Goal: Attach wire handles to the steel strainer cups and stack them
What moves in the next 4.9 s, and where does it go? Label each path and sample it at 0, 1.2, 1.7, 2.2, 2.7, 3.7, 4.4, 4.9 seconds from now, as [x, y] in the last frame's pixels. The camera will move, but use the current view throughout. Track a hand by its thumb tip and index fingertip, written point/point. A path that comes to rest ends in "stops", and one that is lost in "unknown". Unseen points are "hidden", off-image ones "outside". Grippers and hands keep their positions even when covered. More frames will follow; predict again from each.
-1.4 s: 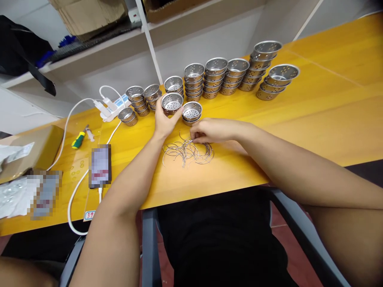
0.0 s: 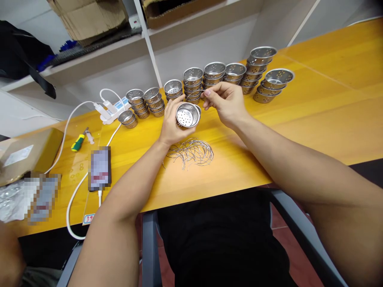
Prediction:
perforated steel strainer cup: [187, 116] [181, 107] [181, 113] [187, 114] [189, 115] [186, 115] stops
thin curved wire handle: [200, 94] [208, 97] [207, 99] [198, 107] [197, 107] [192, 115] [194, 113] [187, 114]
left hand: [198, 128]/[187, 104] [192, 120]/[175, 95] [191, 123]/[179, 101] [198, 126]/[184, 101] [200, 130]/[187, 102] [198, 127]/[186, 102] [196, 124]/[185, 102] [197, 124]/[181, 97]
right hand: [203, 88]/[204, 96] [198, 95]/[202, 98] [197, 96]/[200, 98] [189, 106]/[196, 107] [188, 107]/[194, 109] [191, 126]/[195, 117] [190, 118]/[191, 111] [187, 124]/[182, 118]

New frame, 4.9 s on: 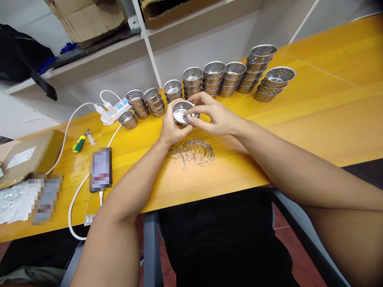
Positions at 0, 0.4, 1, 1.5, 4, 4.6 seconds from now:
perforated steel strainer cup: [183, 113] [186, 109] [191, 108] stops
perforated steel strainer cup: [127, 118] [127, 118] [127, 118] [127, 118] hidden [169, 111]
left hand: [196, 124]/[181, 97] [198, 126]/[181, 93] [196, 125]/[183, 101] [194, 123]/[187, 107] unknown
right hand: [187, 125]/[181, 118] [186, 125]/[182, 100] [186, 120]/[187, 101] [188, 118]/[188, 98] [209, 87]/[201, 80] [186, 150]/[186, 147]

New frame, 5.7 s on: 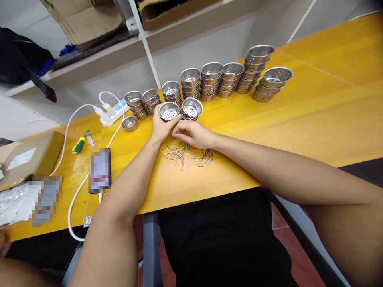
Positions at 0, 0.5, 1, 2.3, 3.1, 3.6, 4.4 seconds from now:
perforated steel strainer cup: [191, 108] [207, 104] [219, 98] [227, 94] [237, 88] stops
short stack of steel strainer cups: [190, 118] [200, 114] [214, 107] [225, 105] [234, 103] stops
perforated steel strainer cup: [169, 112] [172, 114] [172, 114] [175, 116] [176, 116] [178, 118] [184, 120]
thin curved wire handle: [174, 136] [178, 132] [189, 120] [192, 109] [193, 105] [196, 102] [191, 113]
left hand: [181, 118]/[167, 105] [183, 119]/[172, 108] [184, 122]/[172, 107] [188, 125]/[176, 108] [185, 126]/[175, 107] [187, 126]/[178, 107] [196, 133]/[181, 111]
right hand: [174, 136]/[174, 138] [178, 133]/[177, 134] [188, 120]/[188, 122] [185, 109]/[191, 109] [187, 109]/[191, 106] [190, 100]/[195, 102] [187, 113]/[189, 113]

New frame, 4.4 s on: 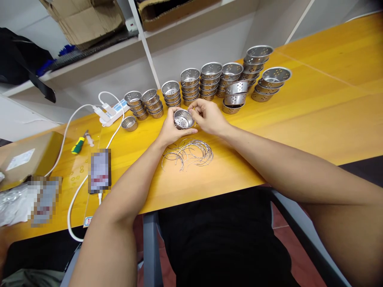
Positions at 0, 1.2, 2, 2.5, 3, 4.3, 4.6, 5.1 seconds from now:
perforated steel strainer cup: [184, 120] [182, 120] [179, 117] [200, 114] [210, 117] stops
perforated steel strainer cup: [276, 77] [276, 77] [276, 77] [276, 77] [276, 77] [276, 70] [263, 47] [182, 114]
thin curved wire handle: [190, 112] [185, 120] [181, 120] hidden hidden hidden hidden hidden
left hand: [196, 133]/[181, 111] [194, 128]/[182, 112] [192, 127]/[177, 107] [194, 130]/[184, 109] [191, 127]/[185, 112] [190, 126]/[186, 113] [191, 128]/[181, 105] [191, 124]/[180, 102]
right hand: [186, 113]/[189, 113] [180, 124]/[189, 121] [182, 127]/[180, 123] [195, 126]/[195, 107] unknown

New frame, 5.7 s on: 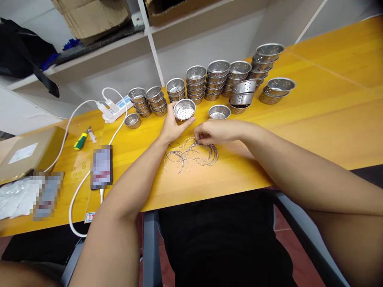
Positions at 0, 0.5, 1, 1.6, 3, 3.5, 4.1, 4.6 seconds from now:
perforated steel strainer cup: [184, 110] [182, 111] [183, 115] [188, 116] [188, 117] [188, 117] [185, 115] [190, 115]
thin curved wire handle: [196, 139] [203, 129] [205, 114] [202, 118] [196, 118] [193, 119] [191, 115] hidden
left hand: [194, 120]/[181, 103] [190, 119]/[181, 102] [194, 122]/[183, 103] [200, 132]/[187, 106] [200, 129]/[192, 109] [201, 127]/[191, 109] [198, 122]/[186, 105] [200, 128]/[189, 104]
right hand: [203, 142]/[201, 143] [193, 131]/[198, 128] [194, 105]/[201, 103] [188, 111]/[198, 110] [195, 123]/[197, 118] [189, 124]/[196, 118] [191, 119]/[190, 118] [187, 128]/[186, 105]

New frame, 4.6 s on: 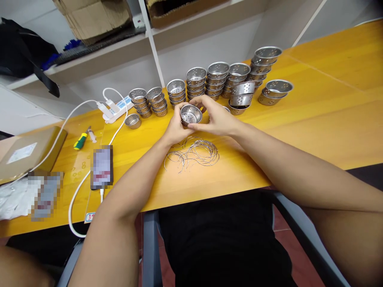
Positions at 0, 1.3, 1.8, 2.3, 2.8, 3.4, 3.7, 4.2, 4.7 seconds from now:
perforated steel strainer cup: [191, 115] [219, 110] stops
perforated steel strainer cup: [278, 88] [278, 88] [273, 88] [278, 45] [193, 116] [195, 118] [201, 110] [193, 114] [179, 108]
perforated steel strainer cup: [269, 99] [269, 99] [266, 101] [254, 53] [183, 118] [183, 120] [181, 118] [185, 116] [177, 116]
left hand: [200, 128]/[189, 105] [192, 125]/[189, 109] [192, 125]/[190, 112] [195, 125]/[185, 103] [195, 128]/[191, 109] [196, 129]/[190, 111] [189, 126]/[180, 110] [200, 128]/[191, 100] [187, 115]/[174, 96]
right hand: [187, 128]/[186, 105] [278, 63]/[309, 46] [262, 97]/[276, 95] [246, 69]/[271, 31] [186, 126]/[182, 108] [189, 129]/[180, 107] [189, 125]/[183, 96] [183, 128]/[182, 96] [201, 146]/[205, 143]

